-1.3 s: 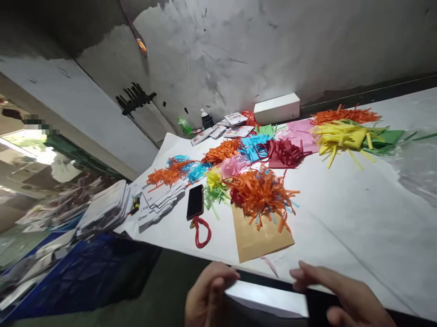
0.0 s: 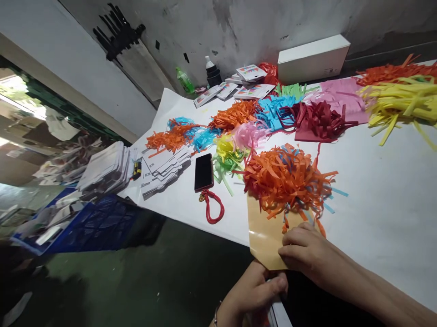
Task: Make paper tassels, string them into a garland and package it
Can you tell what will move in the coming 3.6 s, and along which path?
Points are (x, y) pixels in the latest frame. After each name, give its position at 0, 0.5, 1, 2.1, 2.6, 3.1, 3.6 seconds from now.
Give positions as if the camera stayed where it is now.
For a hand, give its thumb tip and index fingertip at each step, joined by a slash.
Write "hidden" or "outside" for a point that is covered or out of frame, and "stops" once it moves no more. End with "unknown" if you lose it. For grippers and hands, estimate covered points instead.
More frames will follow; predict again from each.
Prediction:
flat white package: (277, 313) (275, 309) (275, 305) hidden outside outside outside
tan sticker sheet: (273, 234) (273, 234) (275, 230) (305, 255) stops
orange paper tassel bundle with blue strips: (287, 182) (296, 182) (297, 183) (303, 186) stops
left hand: (283, 276)/(285, 296) (280, 263)/(284, 290) (275, 257)/(282, 298) unknown
right hand: (281, 255)/(282, 263) (286, 257)/(279, 257) (290, 256)/(293, 269) unknown

